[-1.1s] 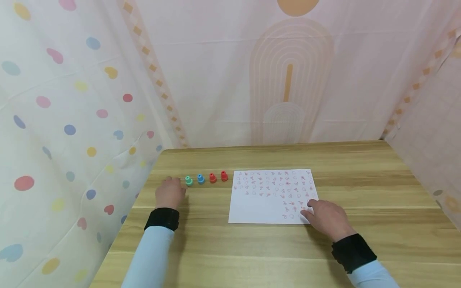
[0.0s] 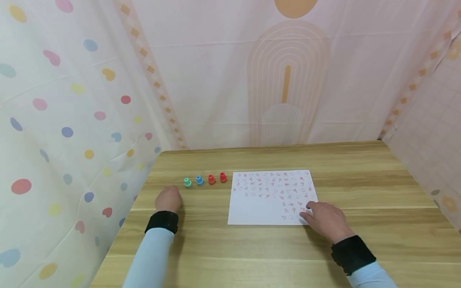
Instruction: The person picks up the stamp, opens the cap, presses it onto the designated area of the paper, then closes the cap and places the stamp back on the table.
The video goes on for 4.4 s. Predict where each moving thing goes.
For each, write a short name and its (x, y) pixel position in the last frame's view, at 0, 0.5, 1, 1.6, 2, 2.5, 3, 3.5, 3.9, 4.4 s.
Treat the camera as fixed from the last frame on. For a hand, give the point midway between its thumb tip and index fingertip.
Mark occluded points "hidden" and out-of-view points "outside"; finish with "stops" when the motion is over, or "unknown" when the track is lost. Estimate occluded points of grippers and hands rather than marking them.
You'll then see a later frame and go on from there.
green stamp: hidden hidden hidden (221, 190) (239, 195) (255, 199) (270, 204) (271, 205) (270, 204) (267, 199)
green stamp cap: hidden hidden hidden hidden hidden (261, 199) (276, 204) (277, 205) (276, 205) (279, 201)
left hand: (166, 195) (173, 196) (190, 194) (211, 190) (229, 196) (247, 200) (260, 205) (262, 206) (262, 206) (258, 200)
right hand: (293, 213) (291, 213) (288, 212) (285, 212) (281, 210) (274, 206) (268, 200) (264, 201) (263, 201) (267, 197)

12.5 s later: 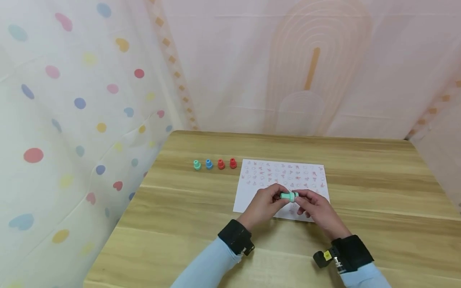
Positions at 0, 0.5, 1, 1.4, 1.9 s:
green stamp: (287, 196) (288, 197) (289, 197) (288, 197) (277, 195)
green stamp cap: (296, 195) (295, 197) (296, 197) (295, 198) (282, 196)
left hand: (278, 197) (280, 199) (281, 199) (280, 198) (269, 195)

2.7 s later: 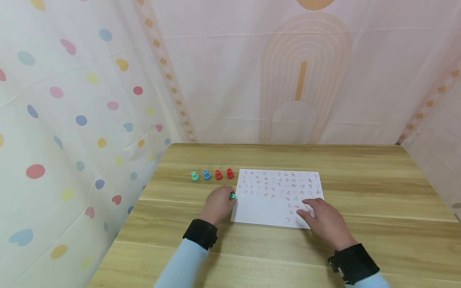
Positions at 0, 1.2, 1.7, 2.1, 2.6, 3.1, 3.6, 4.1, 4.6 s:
green stamp: (233, 196) (225, 198) stops
left hand: (225, 198) (218, 199) (217, 188) (217, 174) (220, 170) (221, 170) (221, 173) (221, 171) (225, 172)
right hand: (289, 207) (291, 216) stops

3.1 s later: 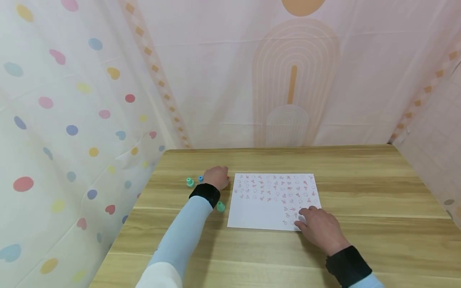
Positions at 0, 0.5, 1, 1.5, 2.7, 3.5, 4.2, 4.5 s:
red stamp: (226, 177) (227, 176) (227, 175) (229, 175) (262, 196) (278, 207) (277, 207) (275, 205)
red stamp cap: hidden hidden hidden hidden (269, 196) (283, 208) (284, 207) (286, 205)
left hand: (217, 174) (217, 178) (216, 176) (220, 177) (253, 197) (269, 208) (269, 208) (266, 205)
right hand: (287, 219) (288, 219) (286, 218) (285, 217) (280, 209) (271, 203) (272, 205) (273, 201)

